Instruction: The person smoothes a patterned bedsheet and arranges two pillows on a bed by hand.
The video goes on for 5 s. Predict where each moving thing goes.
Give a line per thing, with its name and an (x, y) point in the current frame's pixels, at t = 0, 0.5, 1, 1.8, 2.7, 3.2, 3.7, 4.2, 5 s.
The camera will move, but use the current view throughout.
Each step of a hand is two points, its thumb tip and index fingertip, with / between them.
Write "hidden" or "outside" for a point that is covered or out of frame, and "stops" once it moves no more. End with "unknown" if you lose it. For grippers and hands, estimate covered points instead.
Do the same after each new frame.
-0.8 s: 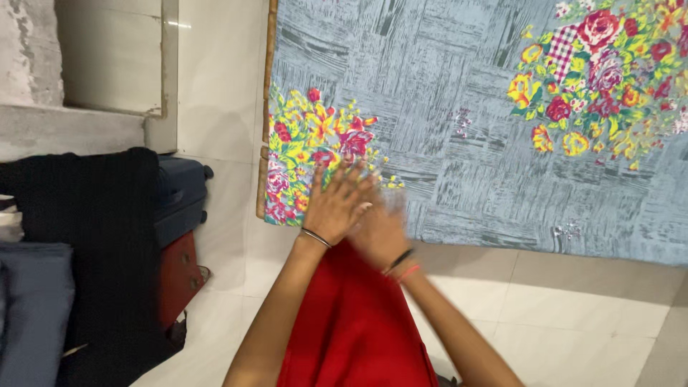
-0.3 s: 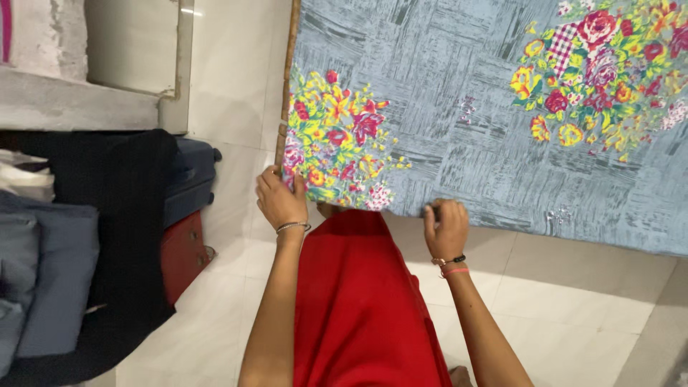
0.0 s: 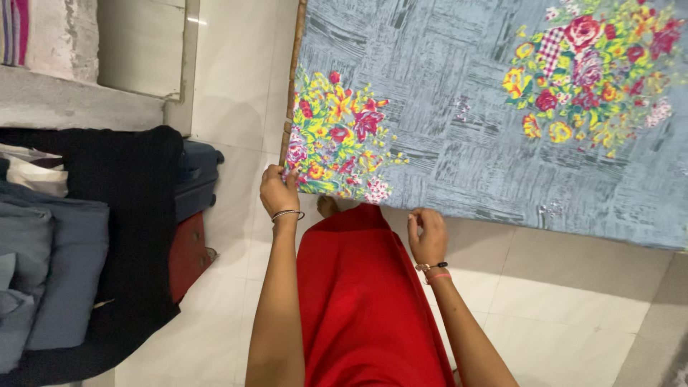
blue-grey floral bedsheet: (484, 108) (525, 107) (594, 68) outside outside outside outside outside outside
left hand: (296, 171)/(282, 173) (307, 179)/(294, 172) (466, 147)/(467, 129) (492, 4)/outside outside outside outside outside outside
right hand: (412, 216)/(415, 216) (406, 223)/(413, 200) (416, 209)/(415, 185) outside outside outside outside outside outside

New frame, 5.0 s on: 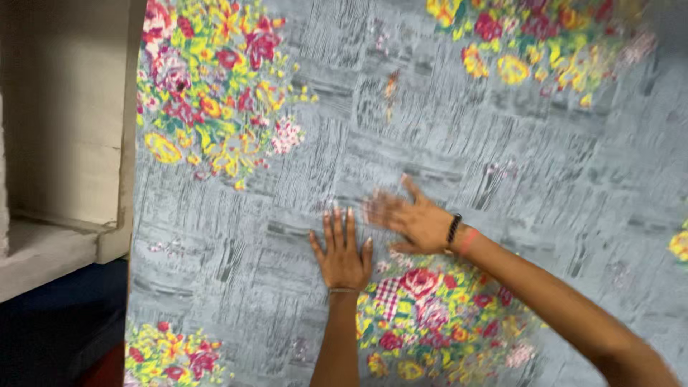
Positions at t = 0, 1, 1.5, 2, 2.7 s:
blue-grey floral bedsheet: (409, 183) (414, 367) outside outside outside
left hand: (367, 242)/(348, 214) (393, 379)/(399, 347) outside outside outside
right hand: (390, 230)/(373, 196) outside outside outside outside

